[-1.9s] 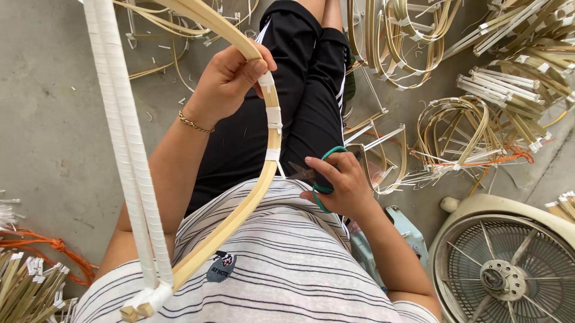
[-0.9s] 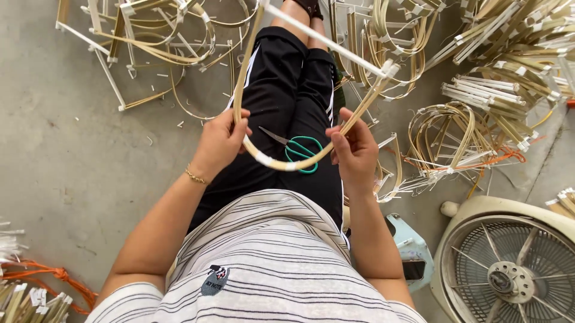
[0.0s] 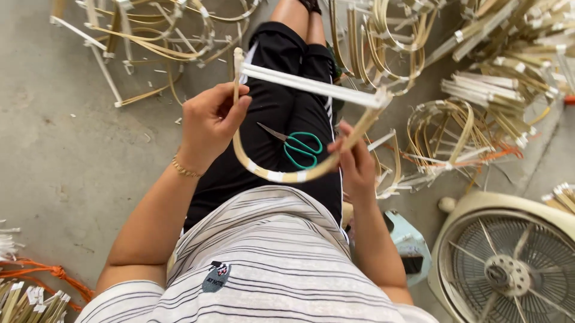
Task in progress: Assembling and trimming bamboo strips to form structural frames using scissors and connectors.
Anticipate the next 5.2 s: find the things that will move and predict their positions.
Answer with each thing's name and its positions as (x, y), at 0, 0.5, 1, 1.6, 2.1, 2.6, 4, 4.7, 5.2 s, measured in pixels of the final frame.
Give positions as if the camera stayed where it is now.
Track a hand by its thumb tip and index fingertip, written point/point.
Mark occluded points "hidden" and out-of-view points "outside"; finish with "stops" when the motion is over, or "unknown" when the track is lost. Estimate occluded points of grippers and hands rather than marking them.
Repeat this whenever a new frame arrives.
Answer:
U-shaped bamboo frame with white crossbar: (275, 176) (322, 136) (217, 71) (198, 22) hidden hidden hidden hidden hidden
U-shaped bamboo frame with white crossbar: (385, 166) (385, 166) (385, 166) (387, 161) (341, 178) (305, 190) (283, 153) (279, 137) (286, 137)
left hand: (247, 98)/(242, 89) (309, 162)/(298, 130) (129, 34)/(142, 33) (217, 83)/(216, 80) (308, 110)/(298, 68) (275, 89)/(277, 85) (294, 133)/(305, 118) (288, 118)/(299, 103) (287, 143)/(294, 125)
right hand: (340, 151)/(342, 130) (341, 140)/(332, 124) (405, 139)/(410, 127) (373, 167)/(373, 161) (390, 153)/(406, 151) (366, 182)/(373, 181) (307, 127)/(307, 136) (294, 133)/(294, 140) (293, 134)/(290, 136)

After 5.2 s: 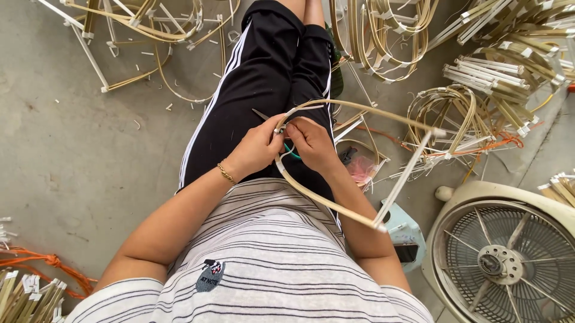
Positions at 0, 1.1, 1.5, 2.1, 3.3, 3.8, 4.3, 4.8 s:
green-handled scissors: (287, 145) (287, 145) (292, 132) (304, 138) (303, 138) (311, 160) (296, 160) (311, 151)
U-shaped bamboo frame with white crossbar: (279, 133) (273, 117) (224, 100) (252, 111) (268, 122) (248, 92) (260, 94) (259, 100)
left hand: (282, 137)/(289, 117) (287, 103)/(290, 105) (213, 40)/(233, 45) (259, 115)/(270, 93) (272, 132)/(286, 120) (253, 92)/(267, 70) (262, 100)/(277, 80) (262, 107)/(275, 85)
right hand: (288, 127)/(285, 129) (296, 131)/(295, 148) (301, 128)/(298, 126) (293, 147)/(299, 118) (297, 148)/(299, 119) (299, 174)/(302, 144) (283, 177)/(284, 145) (291, 156)/(301, 135)

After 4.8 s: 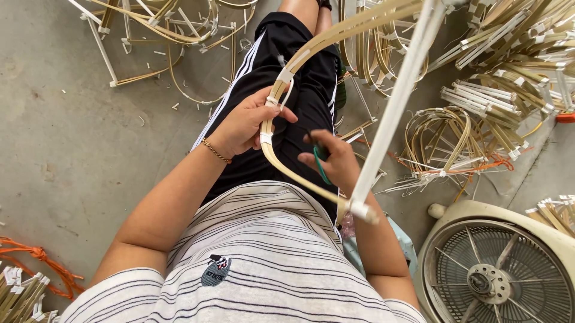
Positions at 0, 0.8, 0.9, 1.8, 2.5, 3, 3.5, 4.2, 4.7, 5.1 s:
green-handled scissors: (318, 157) (318, 118) (321, 127) stops
U-shaped bamboo frame with white crossbar: (272, 102) (279, 118) (278, 118) (273, 178) outside hidden hidden hidden hidden hidden
U-shaped bamboo frame with white crossbar: hidden hidden hidden (361, 156) (361, 156) (368, 157) (421, 170) (317, 194) (338, 157) (303, 124)
left hand: (277, 109)/(290, 89) (287, 126)/(295, 105) (284, 126)/(293, 104) (253, 105)/(252, 82) (246, 84)/(231, 49) (264, 106)/(257, 74) (349, 121)/(350, 63) (287, 93)/(288, 75) (294, 103)/(298, 92) (272, 86)/(278, 89)
right hand: (299, 160)/(309, 140) (309, 126)/(324, 109) (308, 129)/(323, 114) (342, 140)/(331, 129) (366, 153)/(363, 151) (341, 152)/(342, 150) (467, 167)/(431, 163) (370, 151)/(373, 131) (383, 157)/(395, 129) (429, 171)/(412, 120)

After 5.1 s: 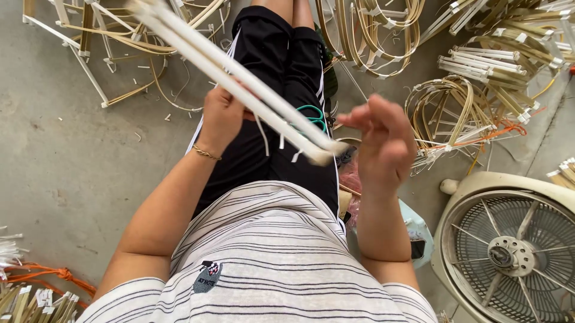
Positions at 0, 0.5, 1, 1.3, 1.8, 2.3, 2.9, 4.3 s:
U-shaped bamboo frame with white crossbar: (274, 121) (271, 160) (261, 158) (264, 156) (265, 161) (260, 160) (267, 150) (265, 139)
left hand: (246, 86)/(253, 89) (281, 112)/(280, 118) (268, 104)/(268, 115) (257, 100)/(261, 109) (258, 108)/(266, 119) (276, 93)/(280, 103) (269, 107)/(276, 101) (279, 108)/(279, 92)
right hand: (398, 150)/(377, 100) (263, 171)/(245, 164) (310, 129)/(296, 143) (291, 117)/(271, 118) (280, 137)/(296, 147) (270, 177)/(256, 162) (289, 137)/(291, 143) (288, 131)/(298, 149)

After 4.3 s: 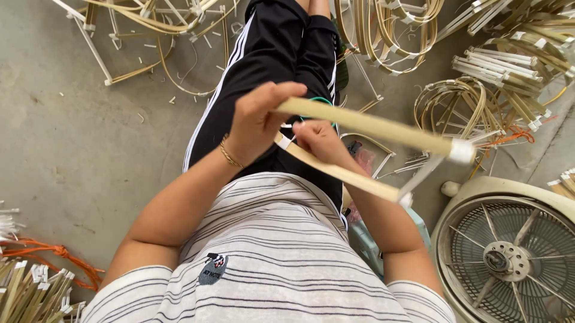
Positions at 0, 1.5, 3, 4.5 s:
green-handled scissors: (315, 104) (304, 153) (298, 164) (294, 130)
U-shaped bamboo frame with white crossbar: (283, 135) (255, 114) (256, 123) (263, 137)
left hand: (296, 103)/(298, 87) (231, 50)/(245, 64) (246, 60)/(257, 75) (262, 76)/(263, 95)
right hand: (297, 128)/(306, 146) (293, 154)/(307, 130) (285, 173)/(295, 148) (277, 138)/(288, 123)

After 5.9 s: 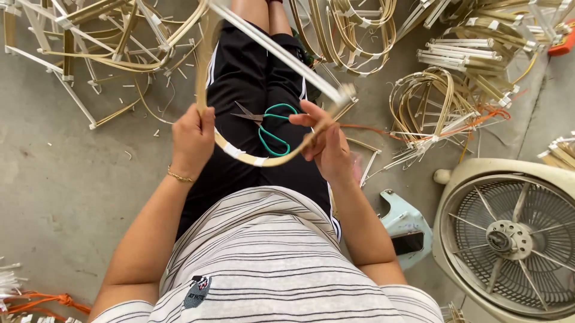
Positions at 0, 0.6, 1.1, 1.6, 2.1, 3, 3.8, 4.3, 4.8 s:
U-shaped bamboo frame with white crossbar: (243, 157) (249, 175) (161, 66) (177, 20) hidden hidden hidden hidden hidden
U-shaped bamboo frame with white crossbar: (361, 160) (361, 160) (361, 160) (361, 160) (377, 149) (258, 166) (246, 179) (231, 147) (244, 182)
left hand: (211, 108)/(206, 121) (215, 120)/(212, 107) (133, 58)/(112, 54) (216, 92)/(211, 87) (213, 99)/(210, 94) (198, 96)/(218, 117) (219, 101)/(219, 84) (217, 106)/(226, 104) (243, 115)/(245, 118)
right hand: (339, 124)/(306, 105) (319, 136)/(304, 122) (357, 117)/(361, 106) (301, 159)/(301, 159) (357, 145)/(362, 140) (331, 133)/(326, 111) (305, 154)/(306, 132) (278, 138)/(278, 114) (247, 167)/(231, 159)

